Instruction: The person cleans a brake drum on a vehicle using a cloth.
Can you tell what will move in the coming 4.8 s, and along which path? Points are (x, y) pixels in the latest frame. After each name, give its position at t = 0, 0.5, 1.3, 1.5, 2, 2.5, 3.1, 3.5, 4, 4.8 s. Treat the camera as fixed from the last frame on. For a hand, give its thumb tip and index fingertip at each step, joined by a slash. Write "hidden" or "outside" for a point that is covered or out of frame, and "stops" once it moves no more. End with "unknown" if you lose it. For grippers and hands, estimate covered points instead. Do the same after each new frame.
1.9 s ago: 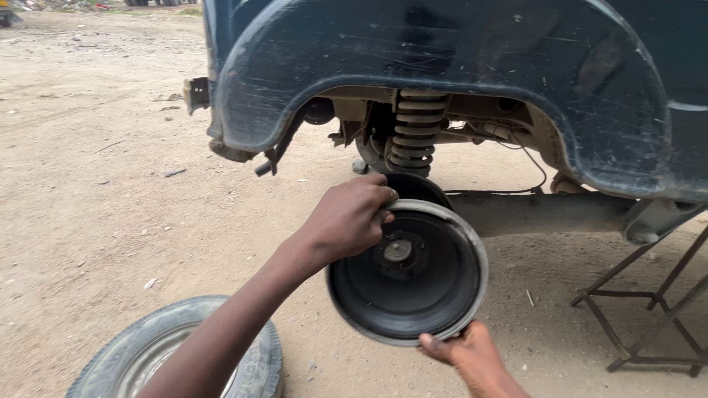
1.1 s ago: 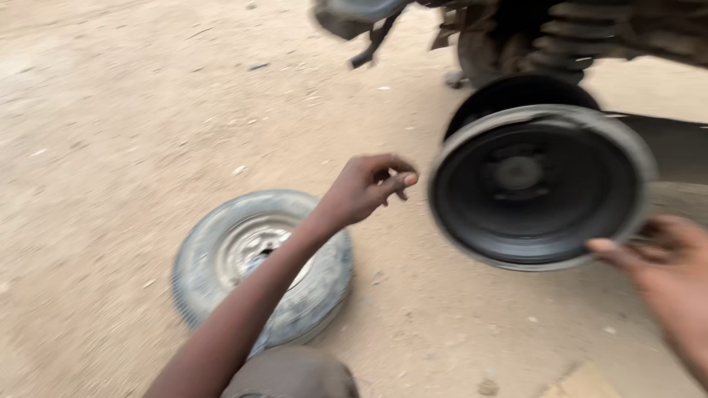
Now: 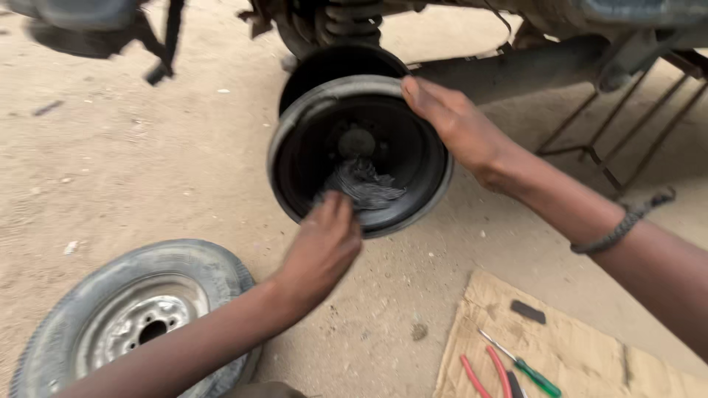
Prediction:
black metal brake drum: (360, 155) (363, 157) (363, 162) (358, 150) (353, 155) (366, 157) (345, 147) (352, 155) (349, 146) (348, 146)
grey cloth rag: (363, 186) (364, 215) (338, 181) (375, 219) (370, 215) (344, 179) (388, 196) (432, 164) (391, 195) (411, 135)
left hand: (332, 240)/(338, 217) (368, 228)/(362, 218) (323, 217)/(318, 216) (374, 205)/(377, 193) (364, 221)/(372, 193) (338, 167)/(332, 151) (385, 213)/(386, 168) (395, 175)/(390, 154) (391, 195)/(379, 160) (414, 167)/(420, 150)
right hand: (412, 88)/(383, 104) (407, 93)/(387, 92) (385, 92)/(360, 96) (388, 77)/(363, 91) (392, 86)/(365, 93) (394, 106)/(366, 73) (373, 88)/(352, 76) (392, 95)/(361, 86) (406, 102)/(385, 113) (424, 65)/(376, 80)

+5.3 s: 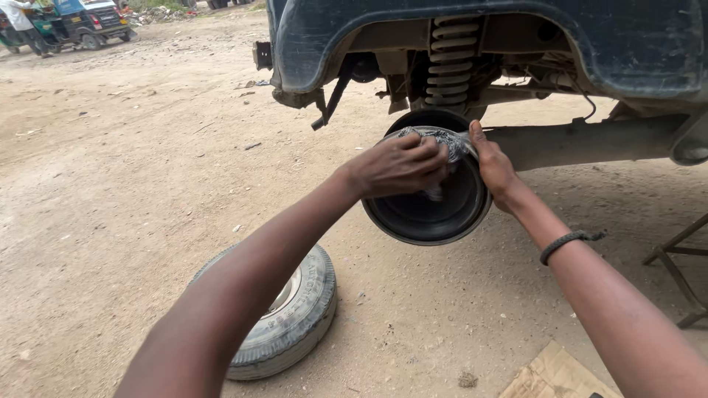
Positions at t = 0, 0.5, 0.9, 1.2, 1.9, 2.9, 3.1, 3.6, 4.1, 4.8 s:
black metal brake drum: (427, 188) (430, 182) (421, 182) (416, 184) (412, 178) (413, 181) (417, 181) (409, 182) (413, 183) (414, 177)
grey cloth rag: (440, 148) (400, 222) (370, 176) (427, 166) (452, 216) (462, 221) (390, 250) (399, 264) (404, 248) (451, 240)
left hand: (419, 170)/(438, 162) (383, 222)/(386, 202) (377, 203)/(395, 188) (393, 202)/(400, 184) (441, 228)/(446, 193) (448, 228)/(453, 196) (391, 218)/(391, 222) (427, 219)/(429, 212) (398, 220)/(407, 217) (428, 222)/(438, 182)
right hand: (477, 123)/(446, 144) (463, 117)/(442, 147) (445, 122)/(430, 149) (439, 123)/(426, 146) (441, 122)/(427, 145) (452, 125)/(435, 139) (450, 123)/(435, 143) (444, 126)/(427, 142) (455, 128)/(437, 147) (459, 125)/(438, 138)

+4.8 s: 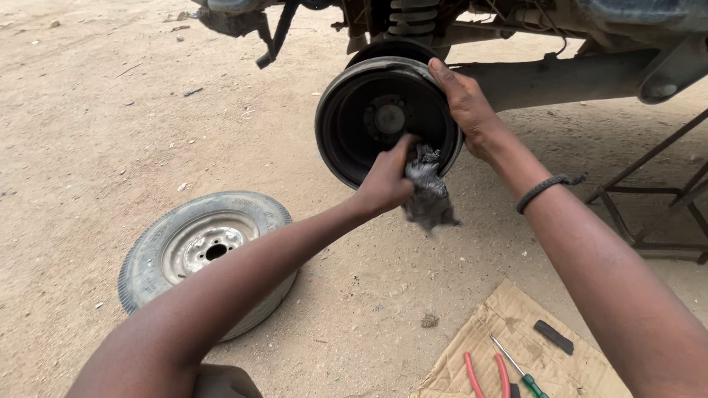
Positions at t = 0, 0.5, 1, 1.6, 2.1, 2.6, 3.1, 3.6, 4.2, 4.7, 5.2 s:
black metal brake drum: (388, 125) (393, 126) (391, 128) (389, 126) (391, 110) (388, 125) (398, 129) (385, 126) (376, 127) stops
grey cloth rag: (427, 190) (390, 219) (413, 184) (376, 167) (341, 129) (420, 130) (391, 144) (366, 156) (197, 254) (227, 271) (227, 271)
dark strip of sandpaper: (553, 337) (553, 337) (553, 337) (553, 337) (553, 337) (553, 337) (553, 337) (553, 337) (538, 313) (538, 308) (392, 207)
left hand: (404, 173)/(413, 130) (414, 181)/(414, 179) (430, 190)/(427, 149) (406, 135)/(397, 132) (344, 137)/(338, 142) (435, 100)/(433, 109) (382, 142)/(377, 143) (363, 176)/(353, 175) (219, 256)/(217, 243) (312, 248)/(310, 243) (405, 196)/(405, 167)
right hand: (437, 63)/(413, 80) (438, 67)/(419, 75) (442, 63)/(423, 76) (443, 67)/(427, 83) (444, 64)/(438, 100) (442, 65)/(435, 94) (439, 65)/(431, 101) (445, 82)/(435, 108) (536, 322)/(537, 315) (537, 318)/(538, 313) (415, 194)/(412, 178)

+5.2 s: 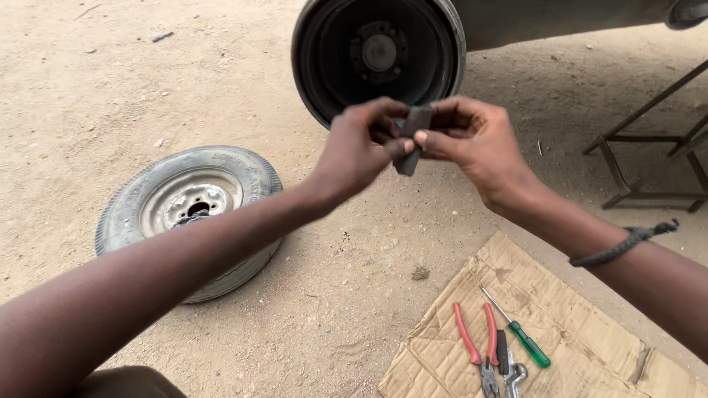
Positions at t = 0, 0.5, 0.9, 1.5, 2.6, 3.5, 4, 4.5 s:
dark strip of sandpaper: (412, 140) (379, 131) (365, 131) (351, 102) (385, 102) (379, 106) (383, 114) hidden
left hand: (412, 144)/(412, 112) (388, 132)/(391, 125) (382, 127)/(381, 120) (368, 96)/(377, 104) (406, 102)/(397, 112) (385, 111)/(383, 98) (374, 149)/(380, 132) (343, 157)/(363, 120)
right hand: (423, 141)/(420, 124) (409, 110)/(386, 107) (398, 124)/(384, 114) (384, 106)/(382, 91) (418, 89)/(416, 84) (401, 102)/(403, 103) outside (412, 13)/(419, 15)

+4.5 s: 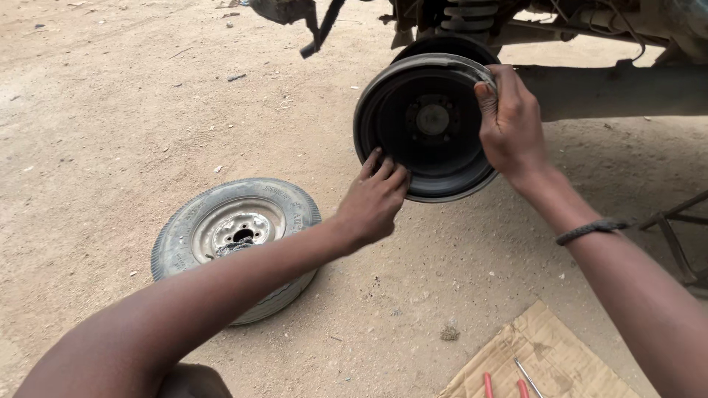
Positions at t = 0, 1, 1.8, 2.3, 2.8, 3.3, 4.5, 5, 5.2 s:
black metal brake drum: (431, 126) (420, 127) (426, 133) (419, 131) (426, 135) (429, 134) (423, 131) (420, 125) (417, 121)
dark strip of sandpaper: hidden hidden hidden hidden hidden hidden (363, 144) (373, 151) (377, 154)
left hand: (387, 202)/(410, 169) (401, 209)/(415, 183) (399, 219)/(422, 186) (407, 218)/(430, 179) (396, 208)/(418, 178) (377, 199)/(405, 183) (378, 188)/(385, 174) (358, 183)/(388, 167) (385, 215)/(418, 178)
right hand: (471, 85)/(476, 84) (489, 118)/(489, 119) (493, 127)/(492, 119) (491, 128)/(490, 116) (495, 132)/(496, 117) (494, 115)/(497, 105) (487, 97)/(479, 95) (497, 99)/(482, 107) (500, 97)/(485, 106)

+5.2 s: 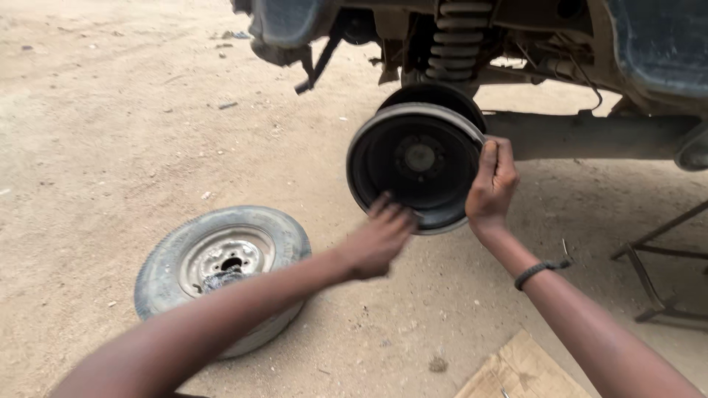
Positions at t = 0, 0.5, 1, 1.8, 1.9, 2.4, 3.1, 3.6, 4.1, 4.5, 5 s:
left hand: (381, 248)/(414, 214) (390, 236)/(406, 214) (370, 219)/(386, 200) (402, 257)/(425, 213) (414, 266)/(432, 215) (433, 258)/(441, 206) (442, 240)/(447, 215) (442, 246)/(441, 224) (435, 244)/(440, 215) (411, 246)/(411, 234) (420, 251)/(407, 231)
right hand: (492, 144)/(478, 149) (414, 135)/(420, 110) (415, 118)/(423, 114) (426, 124)/(440, 115) (428, 124)/(440, 116) (430, 118)/(441, 112) (427, 124)/(438, 116) (420, 125)/(432, 116) stops

